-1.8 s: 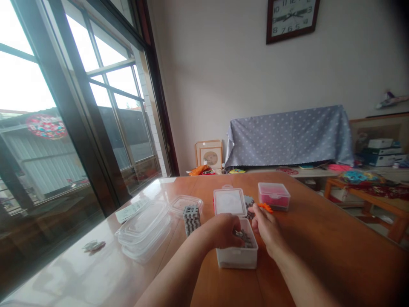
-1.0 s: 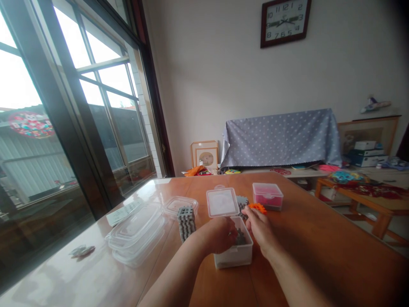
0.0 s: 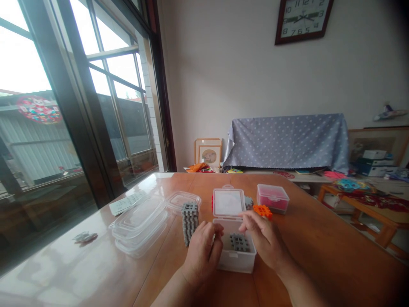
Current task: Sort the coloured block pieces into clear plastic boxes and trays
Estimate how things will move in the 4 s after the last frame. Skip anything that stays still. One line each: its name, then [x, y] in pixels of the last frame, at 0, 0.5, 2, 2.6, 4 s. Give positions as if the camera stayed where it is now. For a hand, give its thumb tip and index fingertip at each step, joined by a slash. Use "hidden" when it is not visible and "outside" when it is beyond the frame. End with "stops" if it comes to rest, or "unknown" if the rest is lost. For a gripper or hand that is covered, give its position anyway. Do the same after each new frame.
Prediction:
grey lattice block piece: [190, 208] [190, 208] [190, 208] [190, 208] [229, 224]
left hand: [217, 239]/[223, 238] [216, 241]/[222, 240] [184, 211]/[179, 198] [187, 210]/[182, 199] [229, 233]/[228, 222]
right hand: [247, 219]/[238, 217] [226, 247]/[217, 232] unknown

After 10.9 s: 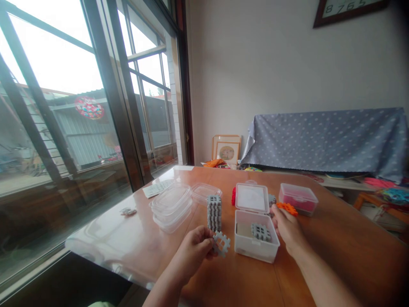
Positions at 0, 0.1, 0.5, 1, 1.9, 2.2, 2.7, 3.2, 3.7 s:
grey lattice block piece: [220, 244] [223, 240] [245, 219] [260, 208] [260, 224] [259, 225] [262, 228] stops
left hand: [214, 244]/[216, 242] [219, 241]/[218, 240] [244, 216]/[241, 211] [264, 212]/[259, 200] [252, 229]/[256, 218] [256, 232]/[258, 219] [254, 227]/[258, 223] [258, 226]/[260, 224] [225, 204]/[230, 197]

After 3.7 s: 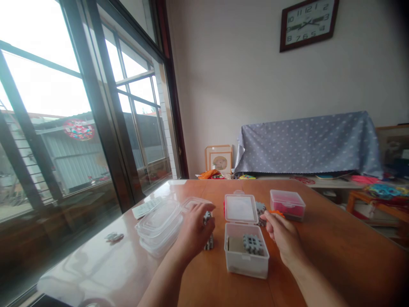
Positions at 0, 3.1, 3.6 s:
grey lattice block piece: [207, 216] [254, 241] [252, 239]
left hand: [212, 220]/[216, 212] [255, 242]/[256, 245] [202, 214]/[202, 204]

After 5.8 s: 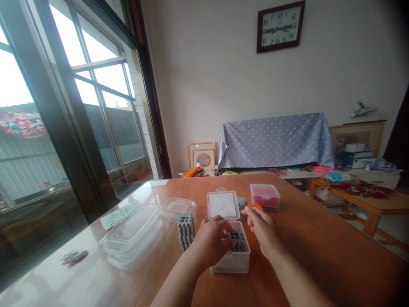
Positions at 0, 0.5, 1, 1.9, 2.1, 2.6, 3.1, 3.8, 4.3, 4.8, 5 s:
grey lattice block piece: [185, 220] [185, 220] [185, 220] [185, 220] [185, 220] [184, 221] [185, 221] [220, 235] [221, 239] [218, 245] [218, 245]
left hand: [233, 244]/[234, 236] [227, 227]/[228, 233] [202, 210]/[199, 227] [162, 206]/[175, 208] [165, 207]/[179, 210] [167, 206]/[181, 210] [168, 205]/[182, 210] [171, 205]/[182, 209] [174, 205]/[183, 209] stops

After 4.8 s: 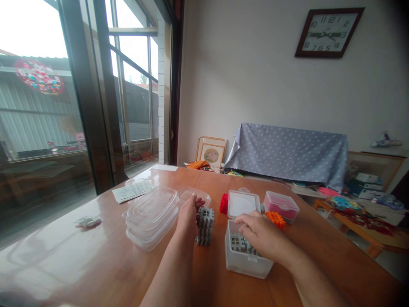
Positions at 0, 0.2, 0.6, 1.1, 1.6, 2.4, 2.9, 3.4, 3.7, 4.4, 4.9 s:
grey lattice block piece: [205, 213] [205, 213] [205, 213] [205, 213] [205, 213] [205, 213] [205, 213] [208, 213] [234, 222] [241, 238] [239, 242]
right hand: [244, 227]/[236, 225] [247, 227]/[239, 226] [248, 237]/[244, 240] [247, 235]/[247, 245] [246, 237]/[243, 247] [246, 228]/[244, 228] [213, 223]/[211, 210] [216, 223]/[213, 211] [241, 232]/[236, 218] [249, 248]/[240, 234] [244, 240]/[240, 242]

